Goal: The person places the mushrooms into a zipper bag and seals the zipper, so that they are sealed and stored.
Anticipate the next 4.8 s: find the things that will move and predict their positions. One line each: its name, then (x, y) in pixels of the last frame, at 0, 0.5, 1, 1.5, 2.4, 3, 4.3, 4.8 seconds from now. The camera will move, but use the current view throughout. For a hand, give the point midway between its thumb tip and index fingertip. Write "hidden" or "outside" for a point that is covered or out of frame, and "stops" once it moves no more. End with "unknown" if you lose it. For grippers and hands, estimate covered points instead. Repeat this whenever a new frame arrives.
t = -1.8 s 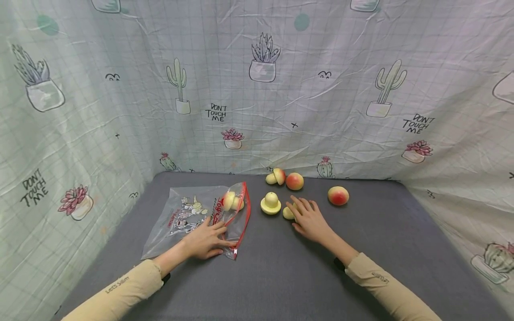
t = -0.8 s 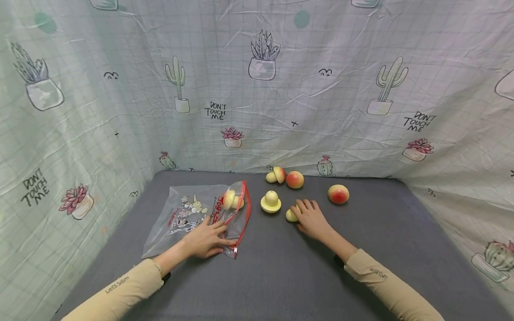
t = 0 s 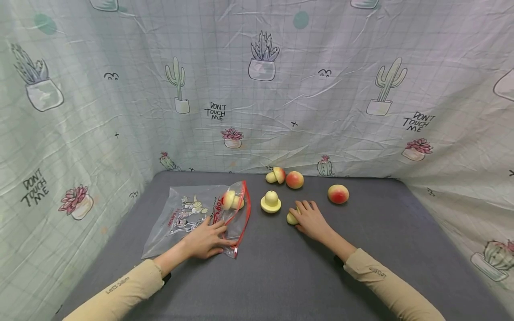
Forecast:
yellow toy mushroom with red cap: (296, 215) (294, 214) (291, 213) (286, 212) (276, 217) (266, 215) (255, 213) (251, 211)
right hand: (292, 219) (289, 216) (284, 214) (280, 214) (272, 218) (265, 218) (254, 215) (249, 214)

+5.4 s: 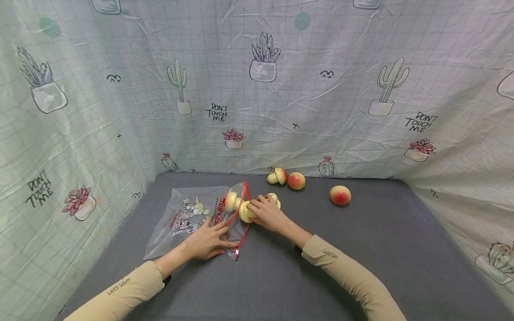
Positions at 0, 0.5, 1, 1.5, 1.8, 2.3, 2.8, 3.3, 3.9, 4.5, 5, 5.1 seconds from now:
yellow toy mushroom with red cap: (234, 202) (234, 202) (234, 202) (234, 202) (234, 202) (231, 200) (229, 199) (225, 197) stops

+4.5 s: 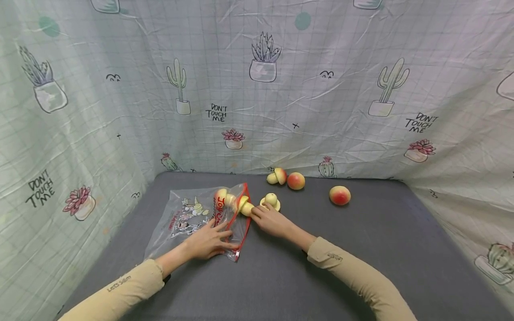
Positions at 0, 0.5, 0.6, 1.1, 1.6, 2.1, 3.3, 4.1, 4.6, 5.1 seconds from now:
yellow toy mushroom with red cap: (245, 206) (243, 205) (242, 204) (238, 203) stops
yellow toy mushroom with red cap: (225, 198) (223, 197) (222, 197) (219, 198) (216, 199) stops
right hand: (252, 218) (251, 217) (250, 217) (248, 216) (245, 216) (246, 216) (249, 216) (262, 216) (270, 212) (273, 205)

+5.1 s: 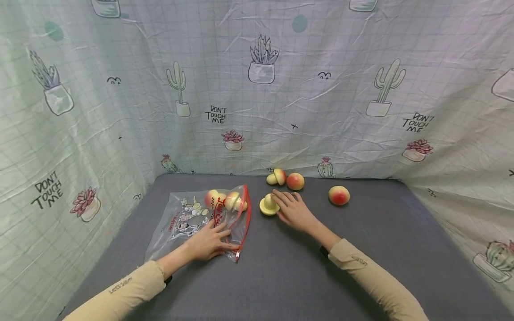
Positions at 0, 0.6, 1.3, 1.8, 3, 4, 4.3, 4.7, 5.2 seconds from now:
yellow toy mushroom with red cap: (269, 206) (269, 206) (269, 206) (270, 206) (276, 207) (279, 207) (279, 208) (276, 209) (272, 210)

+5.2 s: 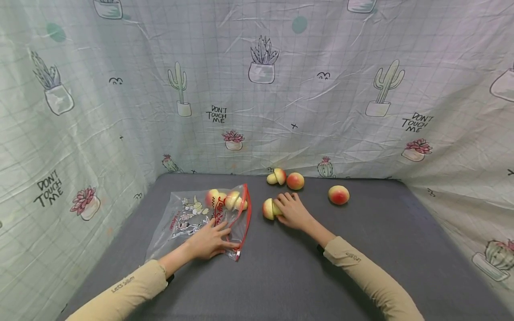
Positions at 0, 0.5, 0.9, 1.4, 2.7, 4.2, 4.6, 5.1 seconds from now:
yellow toy mushroom with red cap: (271, 209) (266, 210) (259, 209) stops
right hand: (274, 210) (268, 210) (262, 211) (258, 210) (257, 207) (257, 210) (258, 210) (262, 208)

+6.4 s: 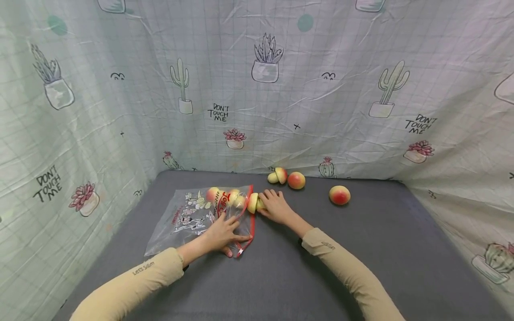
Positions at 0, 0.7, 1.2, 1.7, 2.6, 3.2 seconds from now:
yellow toy mushroom with red cap: (234, 199) (230, 200) (230, 201) (229, 201) (225, 201) (224, 202)
yellow toy mushroom with red cap: (254, 203) (250, 205) (252, 206) (252, 207) (245, 207) (244, 207)
right hand: (257, 206) (252, 206) (259, 210) (262, 215) (255, 217) (256, 216)

